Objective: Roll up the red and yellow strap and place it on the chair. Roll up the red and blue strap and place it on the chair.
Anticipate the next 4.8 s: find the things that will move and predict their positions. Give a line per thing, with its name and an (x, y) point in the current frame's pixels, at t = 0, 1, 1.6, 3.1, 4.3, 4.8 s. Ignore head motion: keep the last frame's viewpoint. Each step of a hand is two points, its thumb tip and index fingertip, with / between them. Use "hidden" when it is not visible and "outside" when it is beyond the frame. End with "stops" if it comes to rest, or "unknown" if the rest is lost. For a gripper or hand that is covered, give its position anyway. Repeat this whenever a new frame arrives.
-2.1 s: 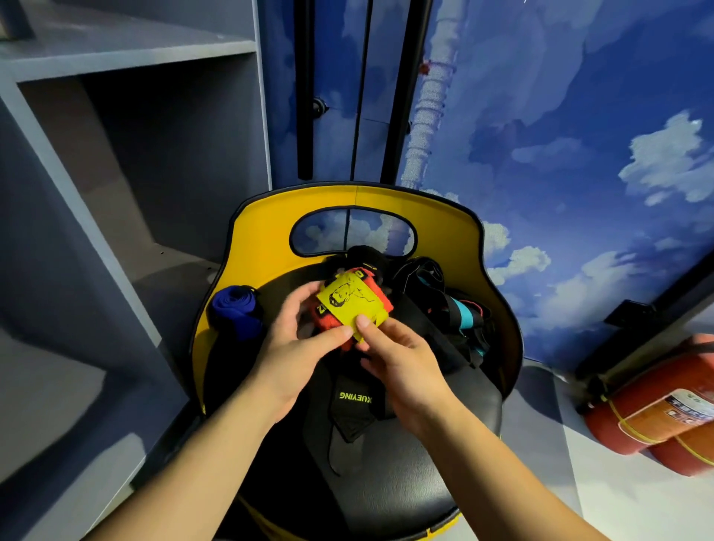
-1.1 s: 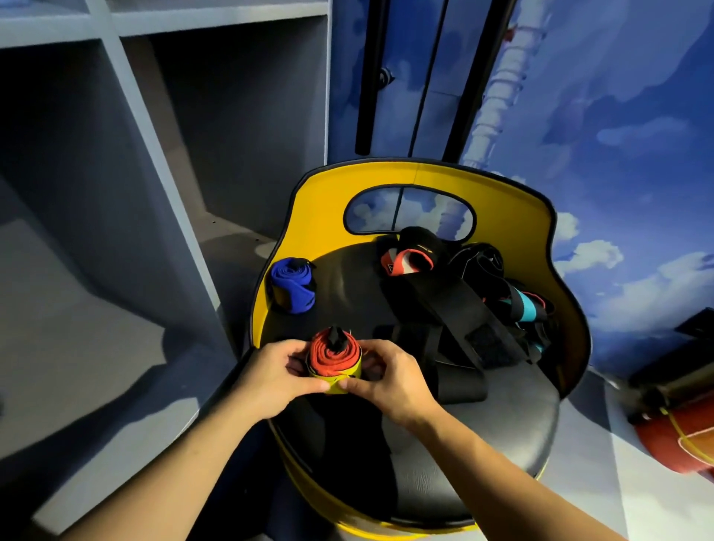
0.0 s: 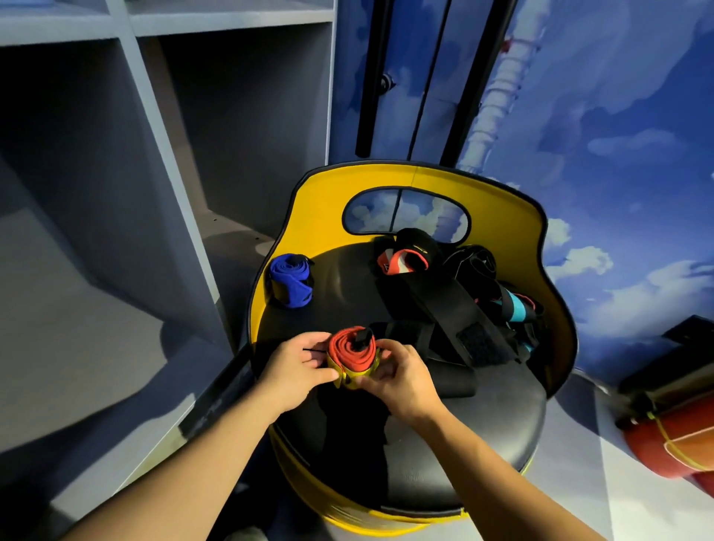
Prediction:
red and yellow rolled strap: (353, 356) (353, 354) (353, 355) (331, 267) (335, 274) (335, 274)
left hand: (332, 384)/(329, 341) (343, 380)/(336, 345) (344, 380)/(331, 350) (339, 296)/(321, 270) (406, 371)/(410, 375) (444, 338)/(455, 341)
right hand: (355, 383)/(369, 345) (361, 379)/(367, 339) (361, 379)/(361, 346) (339, 285)/(343, 261) (443, 394)/(450, 402) (484, 352)/(481, 351)

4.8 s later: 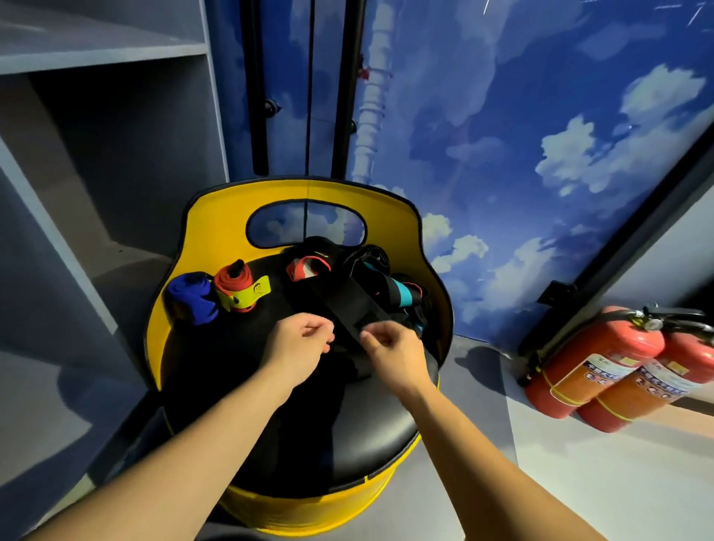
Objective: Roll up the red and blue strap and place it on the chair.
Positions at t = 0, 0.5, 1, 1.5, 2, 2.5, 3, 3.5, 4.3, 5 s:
black strap with teal stripe: (400, 293) (390, 282) (388, 272) (383, 271) (393, 218) (384, 138) (386, 116) (356, 142) (341, 198) (329, 258)
left hand: (327, 328)/(335, 328) (385, 272)/(377, 283) (372, 256)/(361, 248) (357, 259)/(359, 248) (345, 187)/(350, 186) (320, 240)/(289, 210) (264, 197)/(269, 185) (252, 44)/(253, 51) outside outside
right hand: (364, 334)/(363, 333) (401, 285)/(401, 291) (402, 252)/(407, 273) (384, 234)/(381, 254) (401, 186)/(392, 182) (416, 71)/(391, 82) (438, 70)/(418, 93) (400, 128)/(390, 147) outside outside

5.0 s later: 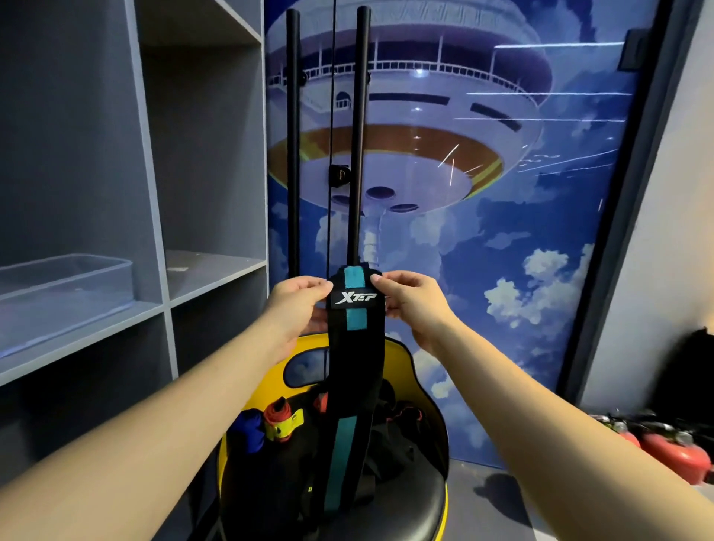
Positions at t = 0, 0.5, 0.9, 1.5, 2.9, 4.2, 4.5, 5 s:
black strap with teal stripe: (354, 379) (357, 437) (340, 463) (316, 471) (304, 469) (299, 473) (299, 473) (304, 451)
red strap with white stripe: (321, 403) (321, 403) (321, 403) (321, 403) (320, 398) (335, 439) (329, 438) (351, 395)
left hand: (330, 284)/(334, 285) (336, 302)/(339, 299) (329, 374)/(330, 370) (301, 396)/(301, 393) (295, 408)/(295, 405) (288, 402)/(286, 400) (288, 402)/(287, 399) (294, 384)/(294, 382)
right hand: (371, 278)/(372, 284) (360, 294)/(361, 300) (346, 370)/(351, 374) (340, 391)/(338, 394) (323, 403)/(321, 398) (339, 438)/(341, 438) (331, 437)/(344, 446) (351, 377)/(348, 377)

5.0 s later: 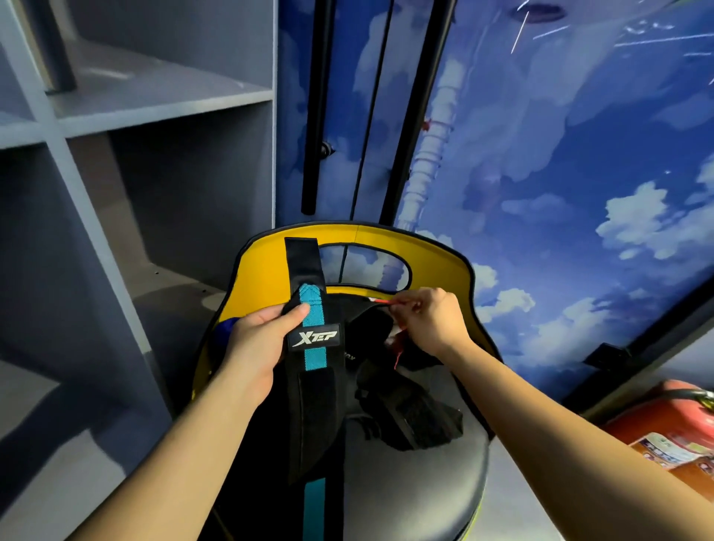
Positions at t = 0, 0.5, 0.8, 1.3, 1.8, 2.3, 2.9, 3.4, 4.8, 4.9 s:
black strap with teal stripe: (317, 413) (336, 398) (346, 384) (345, 381) (348, 371) (372, 345) (391, 270) (390, 359) outside outside
red strap with white stripe: (395, 335) (405, 327) (408, 323) (422, 305) (440, 259) (461, 252) (515, 196) (471, 272) (536, 305) (541, 301)
left hand: (308, 307)/(307, 302) (340, 295)/(342, 290) (353, 286)/(351, 281) (343, 290)/(342, 286) (364, 277)/(358, 270) (375, 241)/(373, 241) (410, 82)/(402, 66) outside outside outside
right hand: (396, 305)/(391, 304) (403, 285)/(403, 283) (407, 283)/(405, 282) (447, 265)/(445, 262) (466, 206)/(460, 202) (501, 170)/(497, 164) outside outside unknown

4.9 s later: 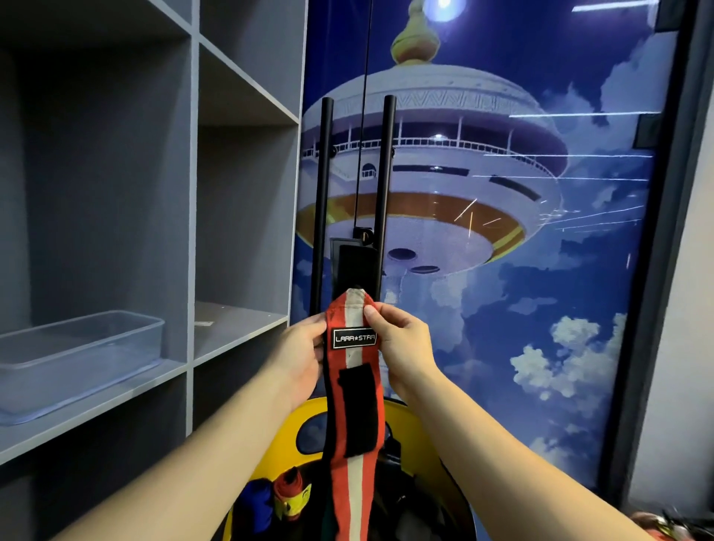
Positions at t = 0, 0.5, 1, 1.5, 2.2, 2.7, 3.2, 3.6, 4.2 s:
black strap with teal stripe: (327, 491) (325, 491) (320, 492) (319, 489) (352, 419) (361, 452) (359, 510) outside outside
red strap with white stripe: (358, 413) (357, 412) (353, 414) (353, 415) outside outside outside outside outside
left hand: (329, 321)/(348, 313) (328, 314)/(347, 313) (337, 317)/(349, 310) (340, 313)/(335, 307) (342, 317)/(350, 312) (346, 328)/(356, 328) (340, 377)/(349, 381) (326, 464)/(326, 470) (317, 454)/(310, 458)
right hand: (366, 310)/(358, 308) (364, 305)/(364, 301) (362, 305)/(365, 305) (364, 310)/(369, 313) (372, 316)/(368, 309) (379, 328)/(381, 324) (374, 371)/(376, 368) (343, 463)/(346, 464) (330, 457)/(334, 459)

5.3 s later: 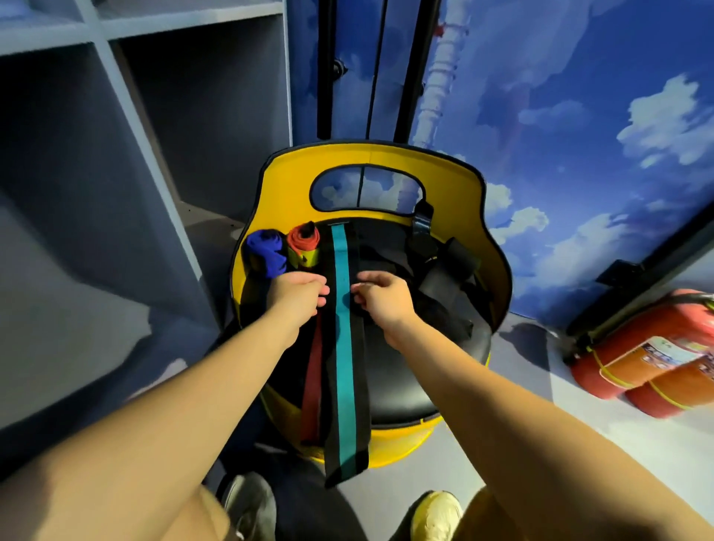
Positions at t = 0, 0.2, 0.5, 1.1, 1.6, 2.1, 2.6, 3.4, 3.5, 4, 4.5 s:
black strap with teal stripe: (344, 340) (343, 346) (343, 343) (335, 345) (337, 348) (338, 355) (339, 356) (340, 352) (339, 349) (339, 343) (339, 340)
red strap with white stripe: (314, 374) (312, 389) (313, 367) hidden hidden hidden (360, 356) (360, 356) (361, 356) (362, 351) (364, 348)
left hand: (319, 282)/(328, 280) (313, 341)/(323, 337) (301, 382)/(300, 372) (314, 396)/(307, 391) (317, 413)/(309, 407) (324, 420)/(319, 408) (331, 425)/(324, 410) (337, 415)/(338, 411) (336, 417)/(336, 414) (333, 408)/(343, 408) (345, 426)/(342, 414)
right hand: (358, 292)/(357, 282) (359, 353)/(355, 345) (371, 390)/(367, 373) (362, 394)/(356, 381) (357, 417)/(362, 405) (368, 422)/(373, 413) (371, 440)/(369, 425) (371, 438)/(359, 414) (368, 433)/(357, 416) (366, 412)/(369, 424) (367, 411)/(374, 418)

